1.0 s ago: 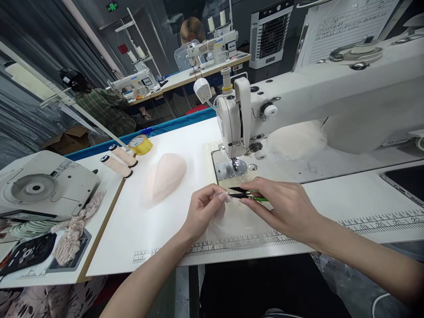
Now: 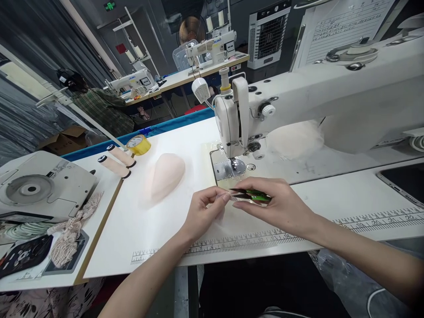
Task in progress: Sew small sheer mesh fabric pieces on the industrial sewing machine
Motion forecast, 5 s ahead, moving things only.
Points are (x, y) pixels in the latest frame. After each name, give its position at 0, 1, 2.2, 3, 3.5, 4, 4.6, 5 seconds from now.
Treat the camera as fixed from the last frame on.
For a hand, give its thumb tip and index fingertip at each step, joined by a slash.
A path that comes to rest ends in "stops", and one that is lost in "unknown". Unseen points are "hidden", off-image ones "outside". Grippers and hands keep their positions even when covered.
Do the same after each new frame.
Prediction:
green thread snips: (250, 195) (250, 194) (253, 193) (271, 182) (332, 174) (314, 175) stops
sheer pale pink mesh piece: (226, 212) (228, 211) (230, 211) (232, 210) (233, 207) (220, 211) (169, 222) (170, 218)
left hand: (229, 193)/(232, 202) (229, 193)/(234, 203) (229, 195)/(235, 202) (234, 208)/(233, 201) (228, 196)/(226, 194) (214, 193)/(211, 195) (154, 204)/(157, 207) (164, 206)/(163, 208)
right hand: (236, 200)/(231, 192) (249, 196)/(238, 186) (250, 196)/(239, 184) (253, 187)/(258, 192) (325, 176)/(319, 164) (217, 197)/(217, 194) (176, 213)/(178, 213) (166, 201)/(173, 201)

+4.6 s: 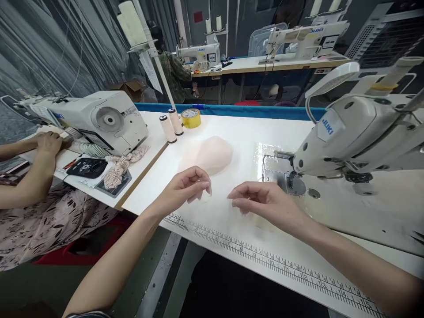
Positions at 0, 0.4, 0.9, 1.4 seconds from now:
sheer pale pink mesh piece: (219, 205) (219, 201) (212, 153) (209, 145)
left hand: (211, 181)/(208, 184) (217, 187)/(211, 187) (209, 129)/(209, 135) (204, 124)/(203, 129)
right hand: (231, 201)/(229, 201) (226, 184)/(227, 187) (222, 126)/(222, 131) (217, 116)/(218, 121)

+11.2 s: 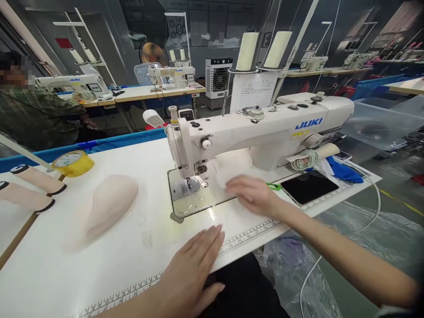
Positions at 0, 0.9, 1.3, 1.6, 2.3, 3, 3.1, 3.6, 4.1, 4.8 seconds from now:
sheer pale pink mesh piece: (223, 184) (222, 226) (218, 227) (229, 227) (232, 293) (204, 234) (203, 230) (198, 220) stops
left hand: (216, 275)/(223, 235) (208, 217)/(205, 237) (221, 234)/(219, 207) (206, 227)/(204, 228) (225, 249)/(216, 237) (202, 212)/(193, 209) (199, 209)/(192, 209) (191, 203)/(196, 201) stops
right hand: (238, 189)/(224, 190) (234, 203)/(233, 202) (221, 213)/(219, 209) (255, 215)/(249, 204) (235, 257)/(228, 242) (202, 212)/(204, 210) (199, 209)/(203, 208) (197, 200)/(195, 199) stops

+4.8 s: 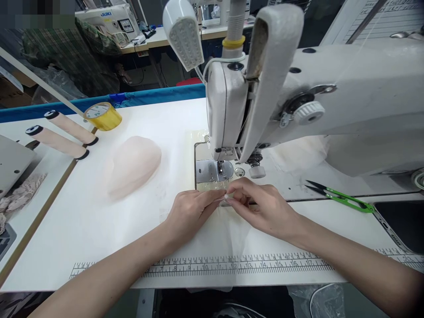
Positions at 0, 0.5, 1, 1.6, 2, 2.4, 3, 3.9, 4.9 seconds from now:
sheer pale pink mesh piece: (225, 225) (225, 225) (225, 226) (225, 226) (229, 232) (224, 248) (224, 206) (225, 194) (225, 189)
left hand: (221, 197)/(225, 195) (221, 198)/(224, 195) (221, 198)/(224, 195) (224, 201)/(218, 201) (221, 204)/(232, 198) (225, 213)/(225, 218) (215, 199)/(225, 195) (224, 197)/(228, 181) (225, 195)/(225, 178)
right hand: (231, 199)/(228, 196) (233, 198)/(228, 195) (233, 200)/(229, 199) (232, 200)/(224, 199) (241, 212)/(231, 218) (237, 212)/(233, 218) (226, 183)/(226, 188) (233, 184)/(231, 179) (234, 180)/(231, 175)

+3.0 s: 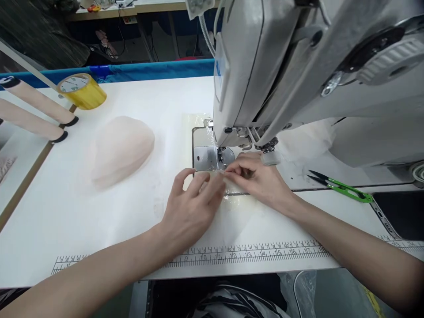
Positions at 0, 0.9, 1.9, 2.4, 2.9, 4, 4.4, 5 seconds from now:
sheer pale pink mesh piece: (225, 196) (226, 183) (226, 177) (229, 179) (226, 183) (224, 184) (224, 181) (221, 170)
left hand: (217, 188)/(226, 184) (225, 186)/(230, 170) (226, 184)/(227, 166) (223, 184)/(226, 170) (198, 185)/(212, 191) (215, 196)/(228, 186) (213, 193)/(229, 182) (211, 175)/(225, 164)
right hand: (227, 171)/(227, 177) (235, 172)/(232, 168) (236, 169)/(232, 163) (242, 173)/(235, 171) (237, 186)/(238, 189) (237, 188)/(234, 194) (239, 185)/(232, 189) (238, 166)/(230, 169)

